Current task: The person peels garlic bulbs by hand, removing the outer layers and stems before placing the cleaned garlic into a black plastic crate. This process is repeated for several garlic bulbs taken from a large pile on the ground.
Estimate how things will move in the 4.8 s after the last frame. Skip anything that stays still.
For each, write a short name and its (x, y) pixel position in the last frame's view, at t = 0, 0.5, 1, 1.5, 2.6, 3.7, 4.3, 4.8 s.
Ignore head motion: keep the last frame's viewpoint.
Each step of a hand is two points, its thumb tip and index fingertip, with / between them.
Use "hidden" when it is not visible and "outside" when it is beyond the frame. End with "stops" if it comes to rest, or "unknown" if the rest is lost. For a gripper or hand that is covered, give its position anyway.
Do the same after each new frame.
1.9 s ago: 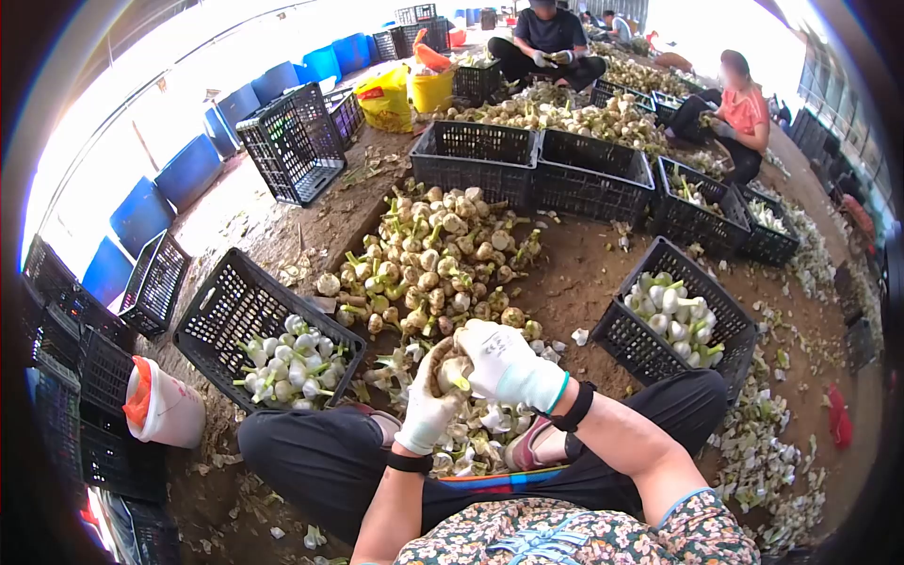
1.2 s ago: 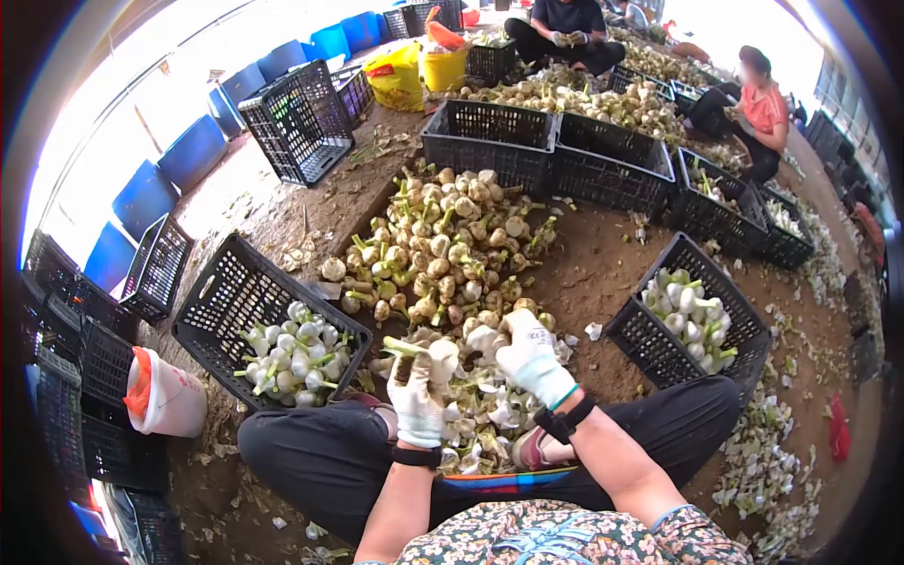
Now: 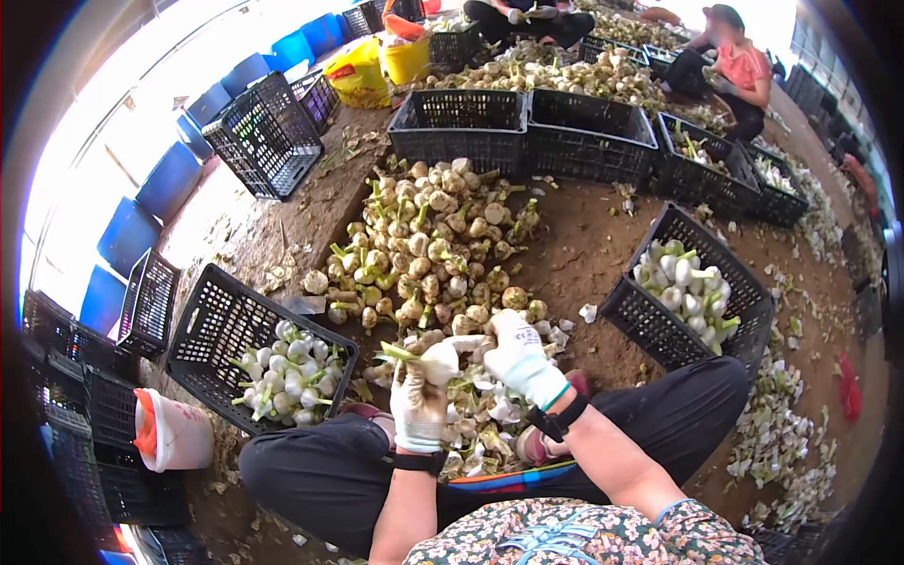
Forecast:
garlic bulb with green stem: (438, 363) (499, 355) hidden hidden hidden hidden hidden hidden
garlic bulb with green stem: hidden hidden (460, 323) (428, 355) (459, 371) (401, 397) (421, 382) (421, 458)
left hand: (405, 364)/(412, 348) (443, 354)/(446, 337) (410, 366)/(399, 358) (432, 359)/(419, 338) (459, 382)/(450, 347) (433, 402)/(367, 377) (454, 403)/(408, 347) (449, 468)/(439, 448)
right hand: (487, 347)/(490, 328) (522, 330)/(505, 330) (449, 324)/(464, 313) (447, 347)/(439, 336) (485, 374)/(469, 353) (423, 393)/(407, 370) (453, 378)/(436, 348) (444, 431)/(414, 416)

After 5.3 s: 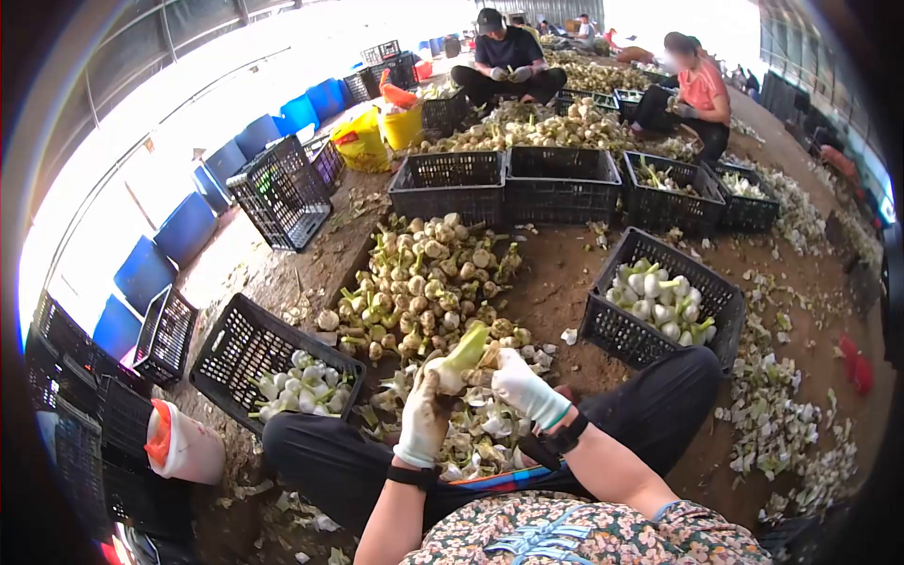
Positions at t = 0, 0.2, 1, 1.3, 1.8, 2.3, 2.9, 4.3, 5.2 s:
garlic bulb with green stem: (445, 374) (450, 366) (436, 376) (436, 378) (432, 374) (431, 376) (432, 379) (278, 356) (278, 356)
left hand: (428, 370)/(445, 359) (457, 372)/(434, 348) (449, 386)/(420, 347) (445, 390)/(428, 350) (408, 367)/(414, 355) (406, 368)/(410, 358) (403, 364)/(420, 354) (453, 371)/(422, 340) (429, 356)/(422, 341)
right hand: (468, 377)/(456, 358) (476, 364)/(467, 348) (442, 371)/(441, 357) (446, 368)/(446, 356) (466, 349)/(468, 343) (485, 358)/(484, 351) (475, 342)/(473, 335) (431, 344)/(432, 335) (478, 359)/(464, 344)

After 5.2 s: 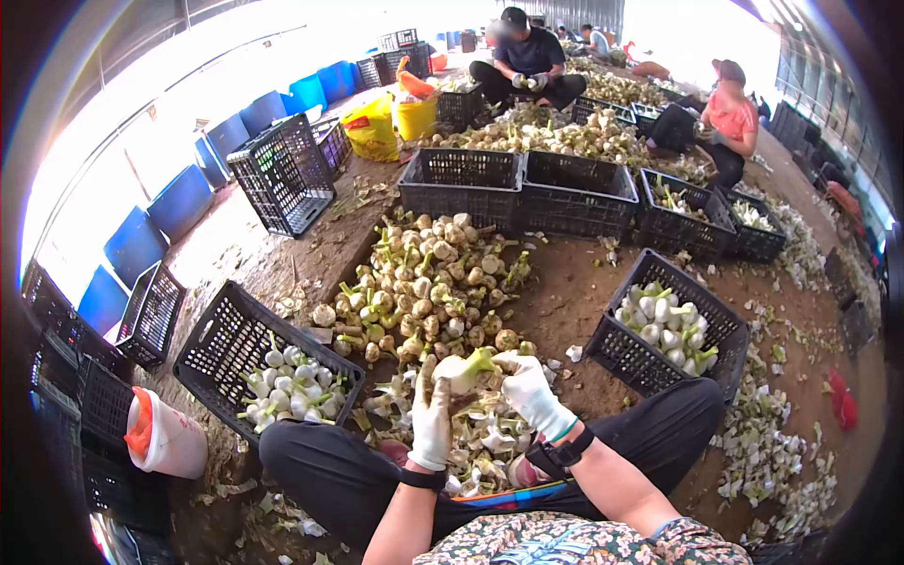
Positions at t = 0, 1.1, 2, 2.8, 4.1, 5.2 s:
garlic bulb with green stem: (456, 374) (445, 387) (424, 383) (445, 380) hidden hidden
left hand: (450, 379)/(438, 359) (463, 397)/(435, 357) (435, 381)/(416, 376) (429, 373)/(430, 362) (489, 389)/(465, 352) (464, 389)/(447, 357)
right hand: (495, 380)/(481, 363) (461, 379)/(463, 364) (449, 384)/(450, 372) (469, 362)/(454, 350) (474, 355)/(472, 355) (491, 387)/(477, 368)

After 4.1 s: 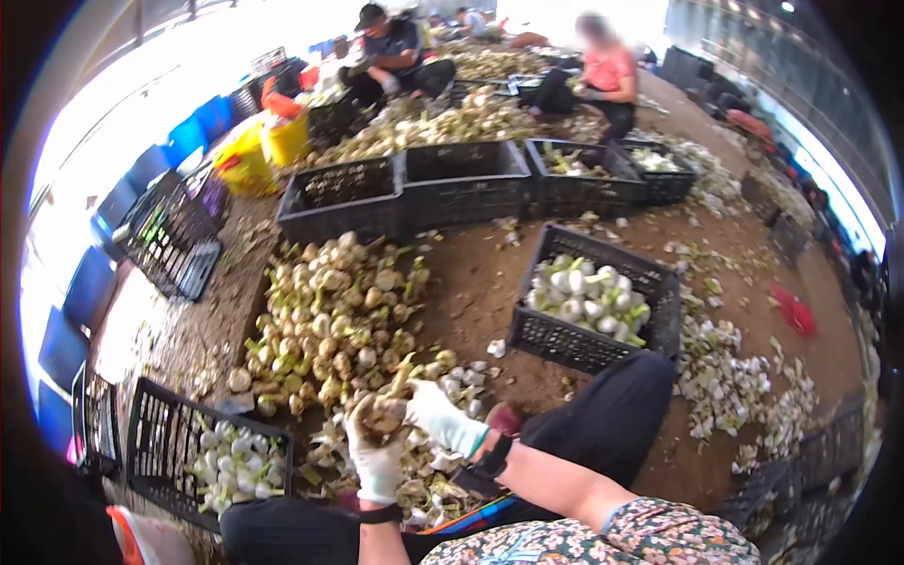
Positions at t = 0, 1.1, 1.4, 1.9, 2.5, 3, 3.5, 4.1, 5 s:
garlic bulb with green stem: (386, 412) (374, 433) (369, 450) (362, 441) (362, 446) (378, 451) (365, 441) (359, 451) (383, 435)
left hand: (409, 429)/(372, 399) (377, 449)/(353, 414) (382, 473)/(352, 421) (376, 455)/(345, 417) (389, 450)/(347, 422) (401, 453)/(371, 426) (370, 447)/(358, 433) (346, 452)/(339, 425) (379, 436)/(357, 410)
right hand: (381, 401)/(382, 399) (408, 433)/(387, 417) (421, 386)/(411, 378) (426, 378)/(411, 369) (396, 432)/(389, 410) (397, 446)/(399, 439) (397, 430)/(395, 421) (374, 432)/(367, 417) (388, 412)/(369, 416)

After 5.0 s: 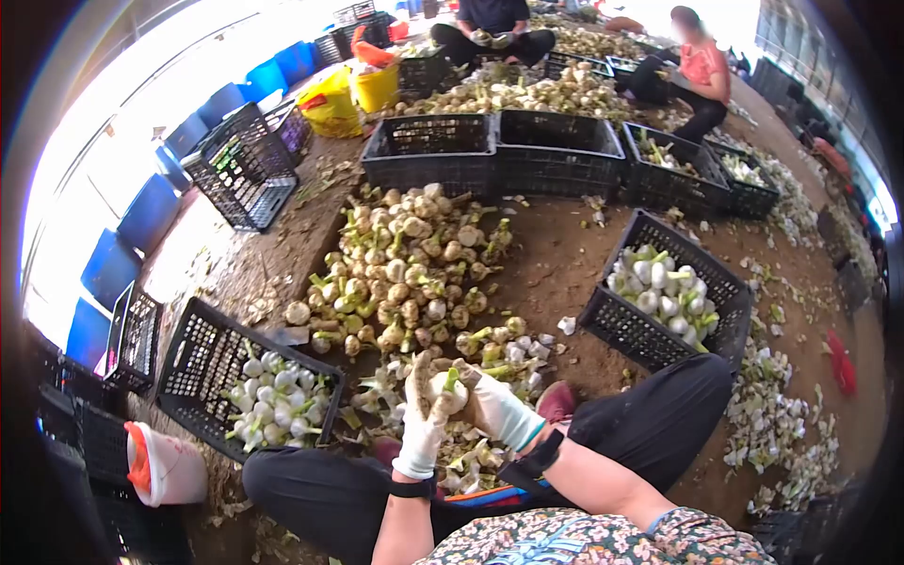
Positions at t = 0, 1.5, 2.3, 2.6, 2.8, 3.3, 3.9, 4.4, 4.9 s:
garlic bulb with green stem: hidden (419, 377) (386, 465) (381, 445) (400, 417) (409, 419) (406, 409) (402, 425) (442, 414)
left hand: (446, 392)/(426, 361) (426, 386)/(403, 372) (414, 473)/(361, 436) (389, 457)/(357, 420) (412, 428)/(382, 398) (434, 430)/(387, 392) (420, 419)/(382, 394) (373, 424)/(377, 397) (455, 413)/(418, 384)
right hand: (457, 369)/(436, 369) (436, 352)/(427, 357) (403, 467)/(385, 437) (419, 439)/(394, 424) (447, 410)/(418, 399) (443, 405)/(431, 383) (430, 403)/(426, 396) (462, 381)/(459, 372) (450, 386)/(432, 391)

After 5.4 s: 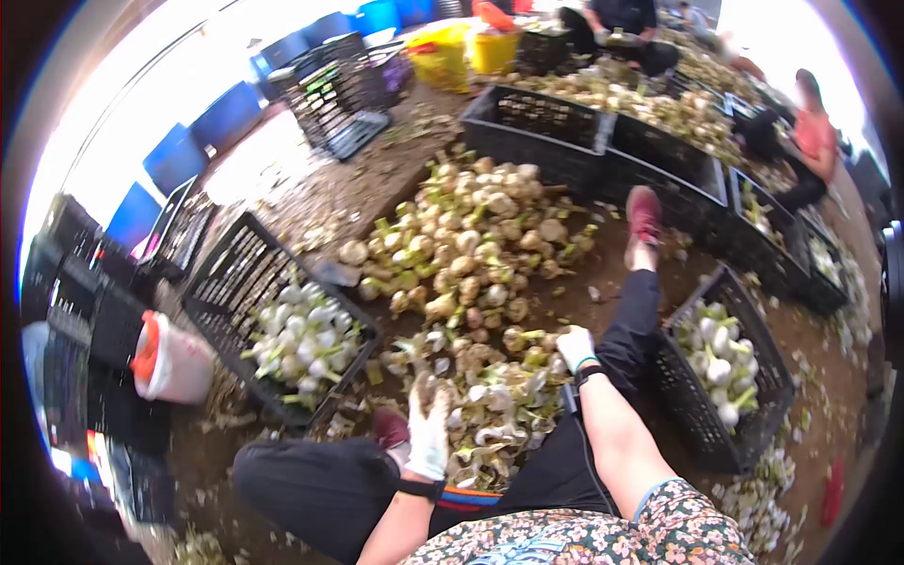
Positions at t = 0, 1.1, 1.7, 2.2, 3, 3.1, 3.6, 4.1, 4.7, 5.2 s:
garlic bulb with green stem: (562, 340) (450, 404) (467, 416) (463, 451) (450, 433) (445, 429) (451, 421) (438, 413) hidden hidden
garlic bulb with green stem: hidden hidden hidden hidden (513, 349) (513, 349) (513, 349) (513, 349) (519, 338) (478, 390)
left hand: (443, 392)/(424, 374) (472, 420)/(442, 382) (452, 413)/(449, 389) (471, 471)/(455, 421) (460, 443)/(445, 399) (463, 443)/(444, 396) (464, 439)/(437, 393) (411, 410)/(420, 391) (345, 386)/(364, 367) (479, 402)/(462, 367)
right hand: (559, 335)/(563, 327) (466, 404)/(458, 387) (504, 417)/(477, 411) (526, 373)/(523, 361) (472, 426)/(466, 412) (476, 426)/(465, 411) (479, 420)/(474, 407) (510, 398)/(508, 385) (544, 341)/(544, 330) (495, 377)/(483, 363)

